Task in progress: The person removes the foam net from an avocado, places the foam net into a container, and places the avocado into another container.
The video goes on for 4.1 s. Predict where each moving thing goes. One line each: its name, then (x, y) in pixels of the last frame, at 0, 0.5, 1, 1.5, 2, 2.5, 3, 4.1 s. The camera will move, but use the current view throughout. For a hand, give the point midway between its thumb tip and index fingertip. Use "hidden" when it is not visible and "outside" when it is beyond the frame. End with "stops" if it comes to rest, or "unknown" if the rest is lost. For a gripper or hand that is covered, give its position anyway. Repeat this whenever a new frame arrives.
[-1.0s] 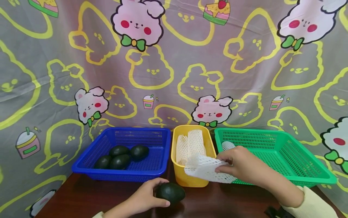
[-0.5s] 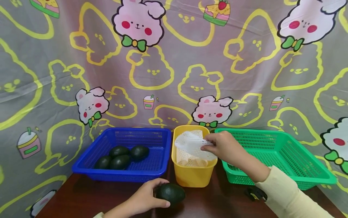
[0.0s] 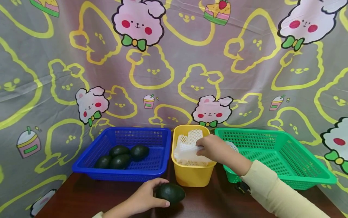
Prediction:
dark green avocado: (170, 193) (171, 192) (171, 192) (171, 192) (170, 192) (166, 189) (161, 183) (141, 154)
white foam net: (190, 153) (189, 160) (190, 162) (189, 162) (190, 162) (195, 163) stops
left hand: (169, 194) (170, 194) (170, 193) (170, 193) (168, 192) (165, 189) (159, 183) (140, 155)
right hand: (196, 154) (195, 164) (195, 163) (195, 164) (195, 163) (196, 158) (190, 161) (163, 181)

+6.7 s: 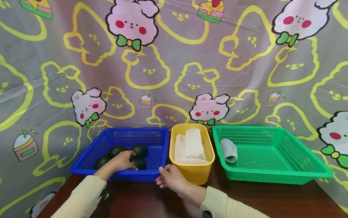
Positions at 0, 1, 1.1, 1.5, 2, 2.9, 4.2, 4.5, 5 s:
left hand: (136, 163) (137, 157) (137, 156) (141, 155) (153, 157) (205, 181) (227, 166) stops
right hand: (159, 172) (162, 177) (163, 178) (168, 181) (187, 172) (221, 145) (232, 143) (230, 144) (228, 146)

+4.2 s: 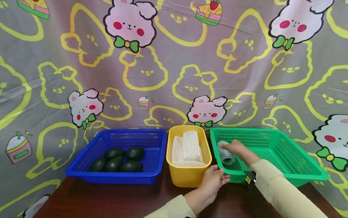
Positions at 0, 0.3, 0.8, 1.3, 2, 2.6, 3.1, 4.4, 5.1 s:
dark green avocado: (226, 153) (226, 154) (226, 154) (226, 154) (227, 155) (227, 152) (231, 149) (230, 156) (217, 175)
white foam net: (226, 153) (226, 154) (226, 153) (226, 154) (226, 154) (226, 152) (230, 149) (230, 155) (215, 174)
left hand: (224, 168) (225, 168) (225, 169) (225, 169) (225, 169) (225, 169) (224, 168) (212, 183) (194, 188)
right hand: (229, 145) (227, 146) (226, 148) (224, 149) (225, 150) (226, 150) (230, 147) (229, 152) (213, 173)

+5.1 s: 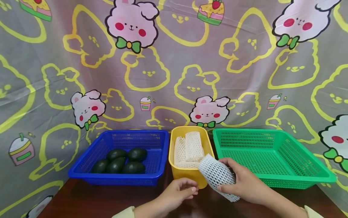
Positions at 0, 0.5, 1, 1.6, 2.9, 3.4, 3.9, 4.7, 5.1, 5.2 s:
dark green avocado: (220, 177) (206, 193) (197, 202) (195, 204) (197, 203) (196, 204) (196, 203) (195, 203) (191, 200) (189, 199)
white foam net: (219, 177) (203, 193) (195, 202) (193, 204) (195, 203) (196, 204) (197, 203) (198, 203) (200, 201) (201, 200)
left hand: (197, 190) (185, 194) (180, 198) (179, 201) (185, 201) (188, 207) (195, 205) (194, 206) (188, 202) (187, 201)
right hand: (216, 175) (203, 195) (195, 206) (193, 207) (199, 203) (201, 206) (201, 206) (202, 208) (205, 205) (205, 204)

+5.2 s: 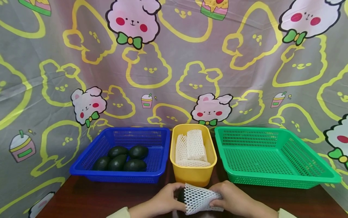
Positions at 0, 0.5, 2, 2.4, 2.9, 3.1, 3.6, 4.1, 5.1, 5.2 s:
dark green avocado: (190, 198) (188, 198) (181, 198) (180, 198) (179, 198) (178, 197) stops
white foam net: (202, 199) (201, 200) (222, 193) (213, 176) (196, 143) (192, 139) (186, 142) (183, 144) stops
left hand: (188, 200) (187, 199) (179, 200) (177, 200) (177, 200) (176, 199) (176, 199) stops
right hand: (207, 203) (204, 200) (221, 193) (213, 172) (200, 145) (196, 143) (189, 146) (186, 149) (189, 149) (190, 148)

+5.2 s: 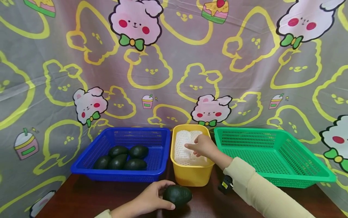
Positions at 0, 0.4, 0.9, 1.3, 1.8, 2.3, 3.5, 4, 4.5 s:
dark green avocado: (177, 195) (174, 193) (166, 191) (157, 176) (150, 154) (150, 146) (155, 151) (155, 155) (154, 154)
left hand: (175, 197) (171, 194) (164, 191) (155, 176) (149, 155) (149, 148) (154, 153) (153, 156) (154, 157)
right hand: (190, 148) (191, 148) (189, 155) (183, 168) (168, 183) (160, 178) (159, 175) stops

